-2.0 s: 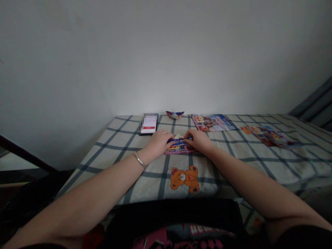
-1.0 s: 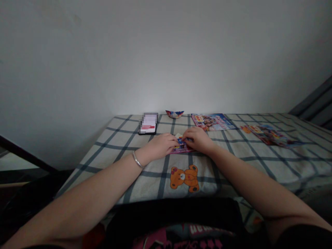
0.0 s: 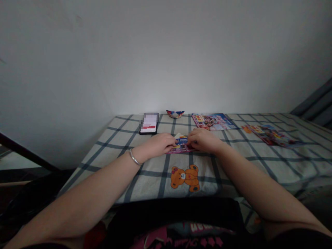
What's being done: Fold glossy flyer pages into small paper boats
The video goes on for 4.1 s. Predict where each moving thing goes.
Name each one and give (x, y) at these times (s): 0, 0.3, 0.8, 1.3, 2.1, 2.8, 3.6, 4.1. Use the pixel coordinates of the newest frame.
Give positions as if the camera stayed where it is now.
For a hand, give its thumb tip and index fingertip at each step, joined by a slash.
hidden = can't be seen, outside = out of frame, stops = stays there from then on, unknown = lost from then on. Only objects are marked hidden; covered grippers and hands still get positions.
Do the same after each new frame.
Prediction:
left hand: (173, 147)/(177, 147) (171, 147)/(173, 148) (166, 147)/(167, 150) (168, 145)/(166, 147) (172, 145)/(175, 137) (169, 135)/(173, 134) (169, 146)/(174, 144) (174, 154)/(181, 147)
right hand: (192, 143)/(187, 147) (194, 143)/(189, 146) (201, 142)/(196, 145) (197, 143)/(196, 145) (187, 144)/(184, 137) (190, 135)/(189, 135) (190, 144)/(187, 145) (189, 144)/(186, 144)

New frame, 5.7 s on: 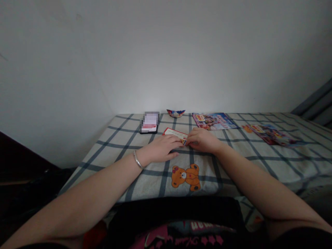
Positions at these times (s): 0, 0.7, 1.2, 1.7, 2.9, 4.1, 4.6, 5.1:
left hand: (178, 155)/(183, 147) (178, 154)/(183, 147) (177, 153)/(183, 146) (177, 155)/(184, 146) (177, 150)/(176, 150) (175, 144)/(174, 142) (176, 145)/(172, 143) (173, 139)/(174, 129)
right hand: (189, 144)/(185, 146) (197, 142)/(193, 145) (196, 140)/(191, 140) (195, 144)/(190, 148) (192, 143)/(184, 135) (188, 146)/(184, 143) (189, 142)/(190, 144) (185, 138)/(187, 138)

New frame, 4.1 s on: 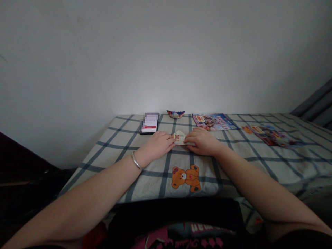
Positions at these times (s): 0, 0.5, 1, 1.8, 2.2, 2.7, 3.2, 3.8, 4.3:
left hand: (175, 145)/(174, 143) (176, 146)/(172, 144) (173, 140)/(174, 130) (172, 139)/(177, 135) (175, 144)/(180, 143) (174, 145)/(179, 145) (172, 144)/(171, 145) (164, 145)/(167, 147) (170, 143)/(172, 140)
right hand: (188, 147)/(184, 144) (189, 143)/(190, 144) (185, 139)/(187, 139) (185, 139)/(187, 138) (185, 139)/(187, 138) (185, 143)/(181, 144) (193, 143)/(190, 145) (201, 143)/(196, 145) (193, 140)/(192, 136)

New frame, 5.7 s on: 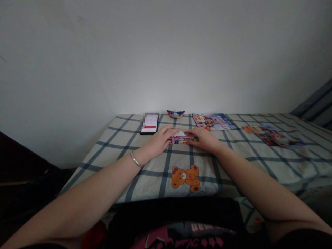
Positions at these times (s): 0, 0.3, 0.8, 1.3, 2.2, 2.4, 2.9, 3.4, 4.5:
left hand: (169, 140)/(179, 129) (168, 139)/(178, 131) (169, 147)/(177, 145) (176, 154)/(183, 147) (177, 153)/(183, 147) (176, 152)/(182, 147) (177, 152)/(182, 148) (176, 152)/(182, 149) (174, 155)/(178, 132)
right hand: (188, 142)/(185, 134) (189, 143)/(186, 139) (191, 144)/(187, 142) (188, 143)/(186, 142) (187, 142)/(186, 142) (188, 143)/(185, 145) (189, 143)/(185, 145) (194, 140)/(191, 143) (192, 143)/(188, 143)

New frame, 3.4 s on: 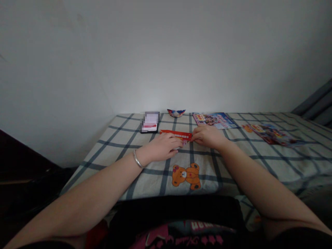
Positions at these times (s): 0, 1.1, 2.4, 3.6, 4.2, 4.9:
left hand: (177, 151)/(183, 148) (174, 154)/(179, 131) (178, 146)/(177, 141) (174, 142)/(179, 141) (174, 138)/(179, 139) (172, 140)/(176, 124)
right hand: (195, 139)/(191, 142) (192, 141)/(189, 142) (186, 139)/(186, 139) (188, 135)/(186, 131) (181, 147)/(177, 139) (185, 144)/(179, 139)

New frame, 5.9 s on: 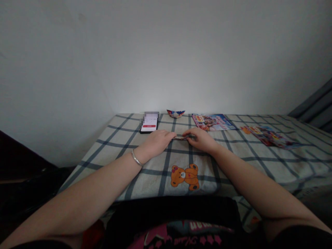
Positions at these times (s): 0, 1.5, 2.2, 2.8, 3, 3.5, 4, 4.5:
left hand: (170, 140)/(173, 139) (172, 143)/(180, 143) (172, 142)/(181, 141) (173, 142)/(182, 142) (174, 142)/(181, 141) (173, 142)/(182, 141) (173, 141)/(179, 138) (169, 138)/(171, 132)

